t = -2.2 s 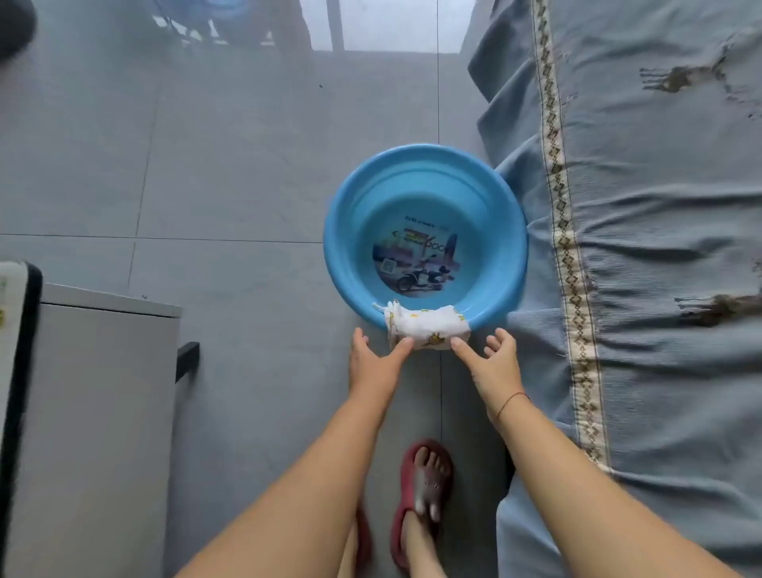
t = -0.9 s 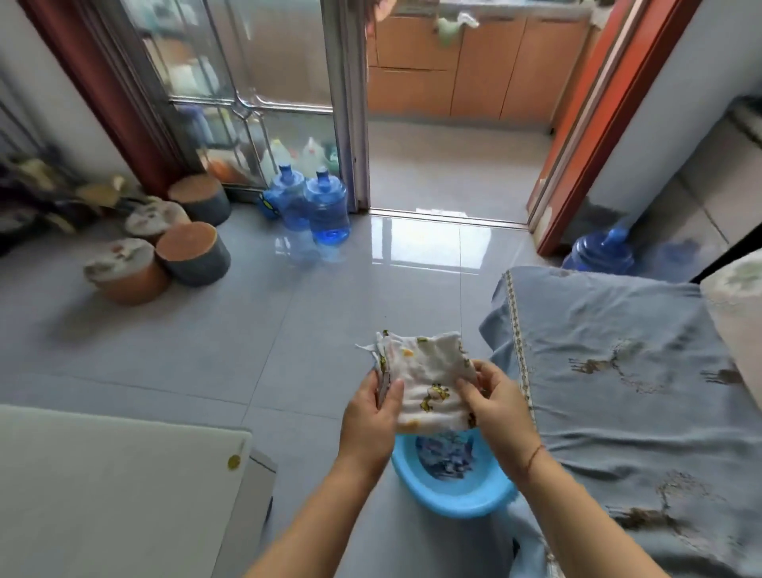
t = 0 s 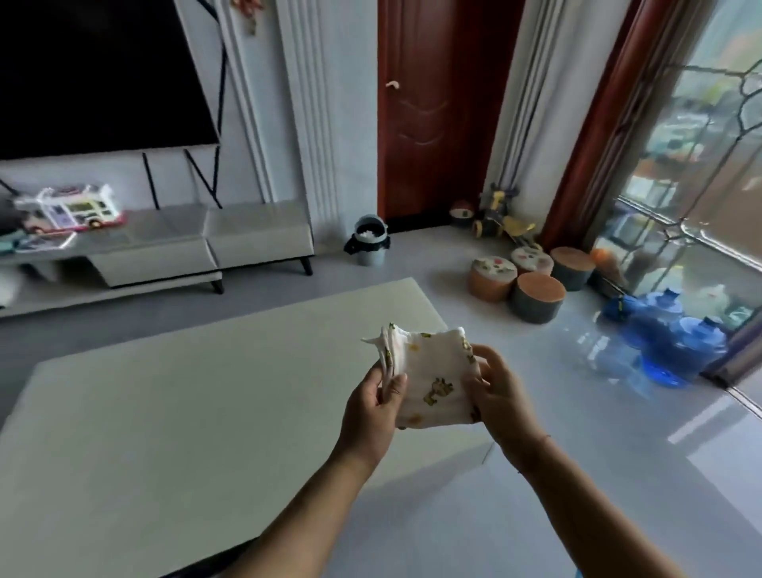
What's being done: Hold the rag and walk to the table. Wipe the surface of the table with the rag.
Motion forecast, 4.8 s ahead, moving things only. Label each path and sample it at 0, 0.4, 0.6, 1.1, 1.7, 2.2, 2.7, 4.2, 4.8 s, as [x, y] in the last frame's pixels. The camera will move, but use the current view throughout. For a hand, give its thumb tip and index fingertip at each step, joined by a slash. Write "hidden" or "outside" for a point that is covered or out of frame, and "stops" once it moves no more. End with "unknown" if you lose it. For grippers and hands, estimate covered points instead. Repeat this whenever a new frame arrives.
white patterned rag: [431, 378] [130, 425] outside outside outside outside outside outside [24, 484]
left hand: [402, 373]/[406, 355] [92, 435]/[103, 421] outside outside outside outside outside outside outside
right hand: [470, 375]/[457, 354] [184, 405]/[156, 389] [55, 459]/[18, 444] outside outside outside/[5, 575] outside outside [1, 502]/[7, 477]

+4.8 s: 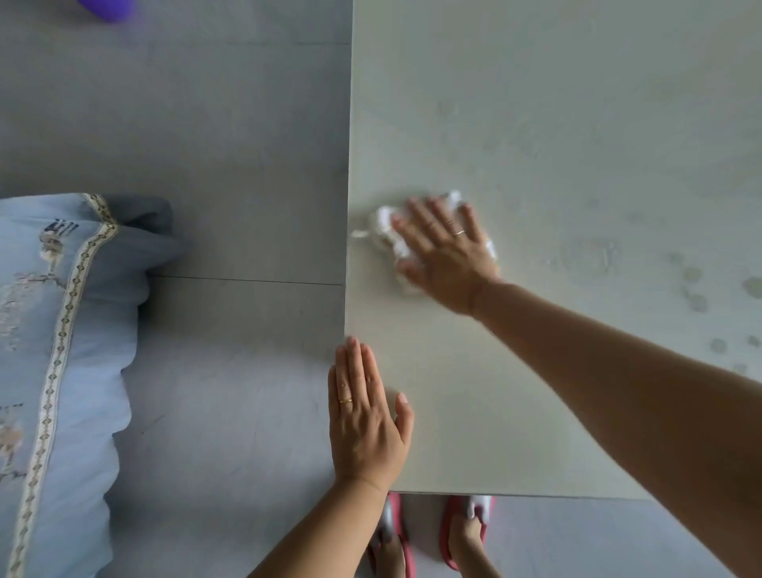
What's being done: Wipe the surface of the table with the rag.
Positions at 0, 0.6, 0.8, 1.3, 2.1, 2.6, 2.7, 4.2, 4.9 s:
white patterned rag: [435, 238] [486, 162] [428, 173] [412, 145] [418, 117] [422, 95] [429, 81] outside [553, 33]
left hand: [395, 395]/[361, 352] [427, 243]/[391, 205] [421, 244]/[387, 207] [417, 250]/[387, 211] [418, 258]/[390, 215] [424, 167]/[386, 132] [425, 137]/[386, 105] [425, 150]/[394, 114] [425, 150]/[392, 115]
right hand: [403, 258]/[398, 214] [449, 159]/[473, 121] [392, 187]/[392, 147] [385, 164]/[375, 127] [380, 125]/[393, 85] [389, 119]/[390, 77] [407, 106]/[401, 65] outside [514, 43]/[537, 7]

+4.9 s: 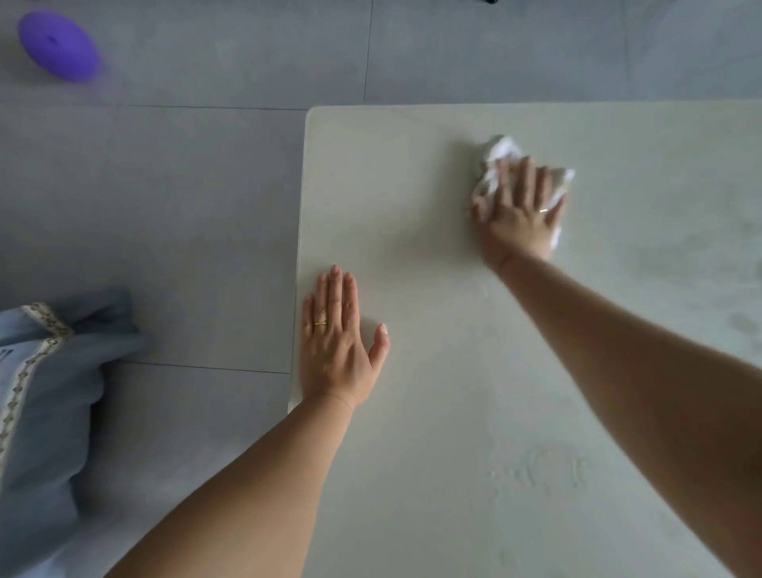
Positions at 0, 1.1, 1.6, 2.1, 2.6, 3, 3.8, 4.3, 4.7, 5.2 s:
white patterned rag: [520, 193] [464, 351] [498, 387] [533, 433] [566, 491] [570, 547] outside outside outside outside
left hand: [377, 325]/[343, 279] [433, 442]/[403, 388] [434, 444]/[403, 389] [429, 453]/[403, 397] outside/[418, 528] outside/[418, 530] outside outside outside outside
right hand: [478, 200]/[503, 161] [437, 378]/[432, 332] [477, 410]/[472, 362] [510, 455]/[511, 402] [538, 509]/[545, 455] [541, 574]/[547, 513] outside outside outside outside

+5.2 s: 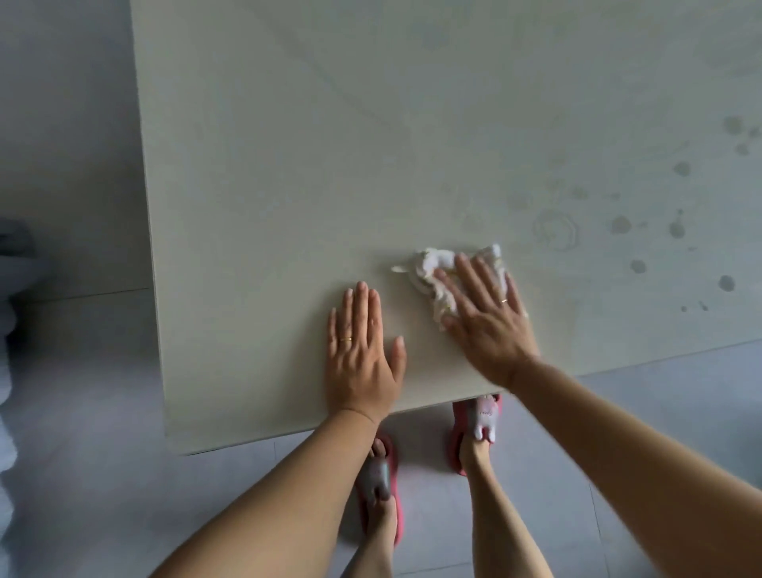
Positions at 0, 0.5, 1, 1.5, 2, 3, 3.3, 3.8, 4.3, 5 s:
white patterned rag: [463, 286] [464, 218] [472, 158] [473, 115] [467, 93] [445, 66] [452, 23] outside outside outside
left hand: [394, 337]/[367, 297] [394, 336]/[366, 294] [411, 242]/[381, 206] [410, 217]/[376, 183] [408, 221]/[375, 186] [408, 202]/[380, 172] [403, 99]/[370, 70] [401, 105]/[368, 75] [400, 109]/[368, 75] [412, 57]/[378, 32]
right hand: [447, 309]/[446, 266] [450, 241]/[444, 203] [452, 180]/[448, 145] [452, 133]/[452, 98] [440, 103]/[449, 69] [413, 79]/[417, 45] [432, 37]/[428, 12] [423, 5]/outside outside outside

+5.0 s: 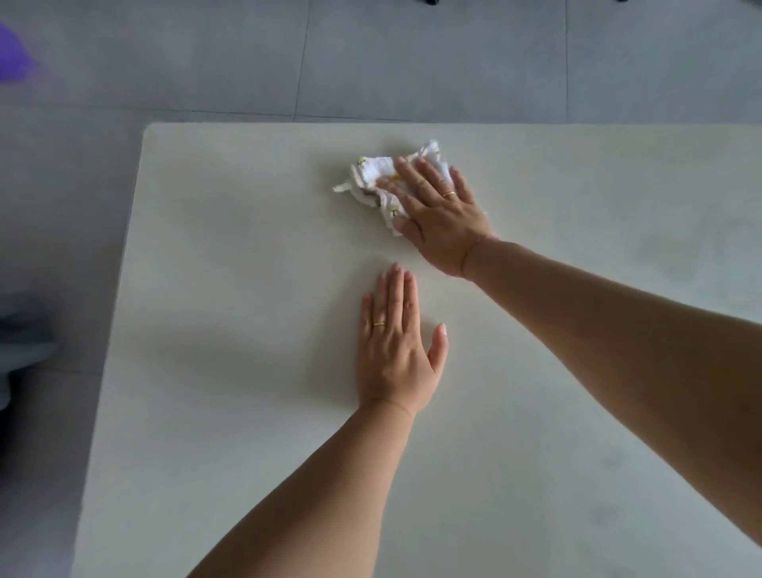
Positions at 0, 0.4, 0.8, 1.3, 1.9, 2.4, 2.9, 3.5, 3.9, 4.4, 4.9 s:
white patterned rag: [411, 188] [405, 162] [536, 153] [548, 213] [539, 315] [550, 371] [580, 409] [589, 419] [635, 446] [634, 511] outside
left hand: [436, 323]/[402, 276] [433, 326]/[402, 278] [435, 326]/[402, 278] [437, 325]/[400, 280] [509, 432]/[476, 374] [513, 433]/[477, 377] [514, 450]/[483, 387] [509, 535]/[480, 464] [511, 536]/[483, 465] [509, 540]/[486, 471] outside
right hand: [399, 209]/[388, 172] [383, 184]/[374, 148] [504, 157]/[516, 126] [515, 225]/[525, 187] [518, 348]/[510, 301] [535, 402]/[527, 354] [567, 426]/[554, 385] [542, 417]/[562, 368] [593, 448]/[624, 405] [593, 513]/[624, 469] outside/[622, 538]

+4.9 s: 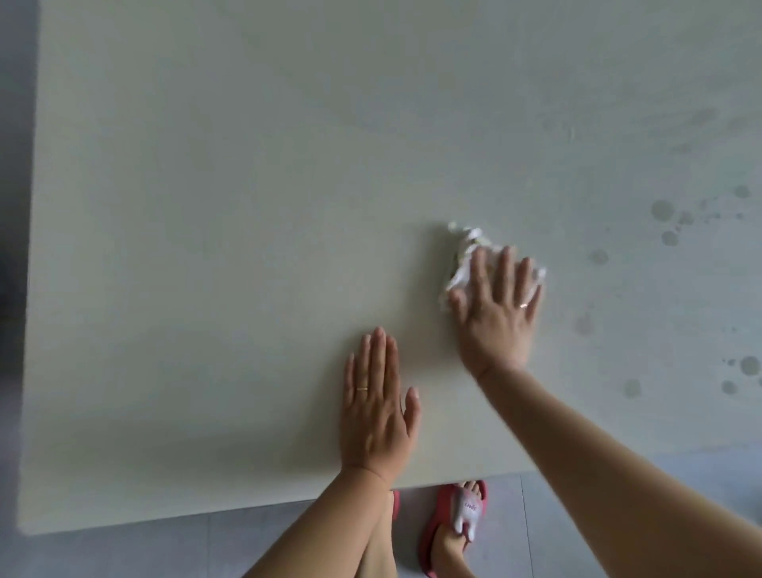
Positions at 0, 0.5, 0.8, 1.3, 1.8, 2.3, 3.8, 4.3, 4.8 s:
white patterned rag: [492, 277] [496, 321] [528, 343] [571, 393] [654, 395] [720, 377] [650, 228] [641, 197] [623, 157]
left hand: [408, 386]/[385, 341] [407, 385]/[384, 339] [401, 390]/[381, 340] [401, 389]/[381, 340] [413, 385]/[395, 339] [552, 376]/[521, 333] [540, 386]/[515, 334] [543, 384]/[516, 335] [547, 296]/[517, 256]
right hand: [457, 292]/[480, 253] [468, 337]/[480, 297] [503, 358]/[503, 317] [548, 405]/[554, 362] [631, 410]/[634, 364] [693, 396]/[694, 348] [622, 247]/[637, 209] [618, 214]/[630, 176] [602, 176]/[610, 137]

